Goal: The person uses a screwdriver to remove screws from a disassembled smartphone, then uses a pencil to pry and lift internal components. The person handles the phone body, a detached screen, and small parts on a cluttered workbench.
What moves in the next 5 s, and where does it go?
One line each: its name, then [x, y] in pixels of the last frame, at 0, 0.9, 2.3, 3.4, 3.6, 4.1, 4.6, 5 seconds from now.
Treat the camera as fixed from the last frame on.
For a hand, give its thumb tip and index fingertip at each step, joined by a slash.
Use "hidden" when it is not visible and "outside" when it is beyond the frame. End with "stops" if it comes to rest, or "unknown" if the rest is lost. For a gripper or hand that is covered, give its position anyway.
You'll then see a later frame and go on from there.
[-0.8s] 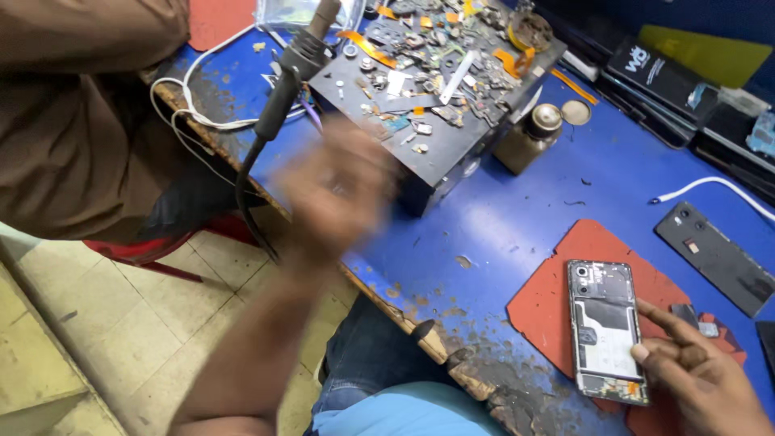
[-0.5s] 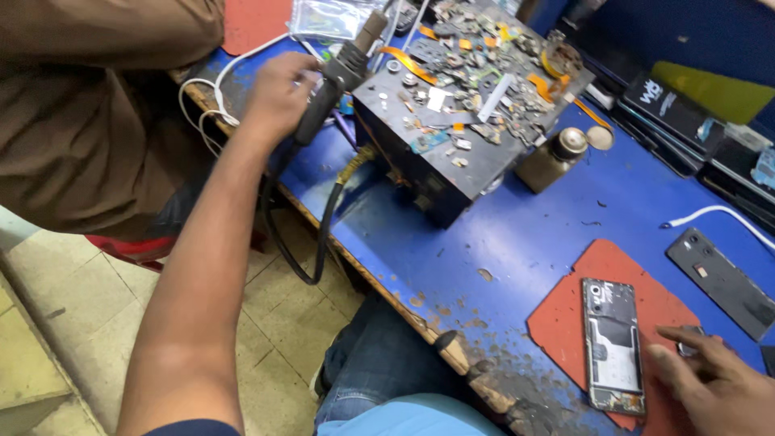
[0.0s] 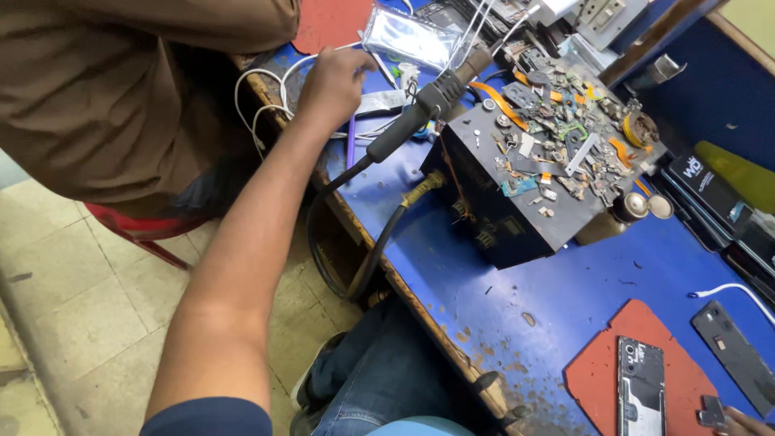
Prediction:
opened smartphone body: [641, 394] [641, 394] [638, 398] [680, 346] [679, 345] [684, 349] [677, 351] [681, 356]
metal tweezers: [381, 68] outside outside outside outside outside outside outside
left hand: [374, 69]/[387, 59] outside [721, 323]/[696, 325] [705, 380]/[701, 367] [703, 380]/[700, 365] [706, 384]/[705, 371] [699, 378]/[699, 365] [700, 380]/[701, 369]
right hand: [676, 398]/[678, 381] outside/[712, 432] outside outside outside outside outside outside

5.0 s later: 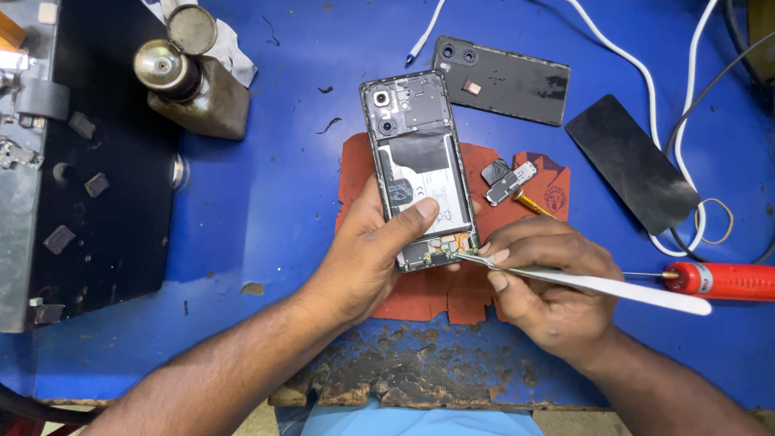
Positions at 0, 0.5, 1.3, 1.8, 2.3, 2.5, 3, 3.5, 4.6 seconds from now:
metal tweezers: [585, 282] [578, 319] [550, 337] [581, 288] [589, 255] [583, 254] [575, 241] [571, 239] [548, 234]
left hand: [428, 204]/[439, 171] [429, 206]/[441, 179] [425, 202]/[443, 179] [433, 213]/[440, 176] [436, 219]/[441, 175] [442, 231]/[442, 181] [443, 236]/[426, 182] [439, 229]/[421, 176] [436, 231]/[421, 177]
right hand: [496, 273]/[508, 257] [486, 275]/[490, 270] [482, 284]/[475, 275] [501, 261]/[503, 253] [514, 245]/[515, 231] [508, 245]/[507, 231] [507, 248]/[514, 231] [500, 256]/[532, 228] [491, 257]/[514, 238]

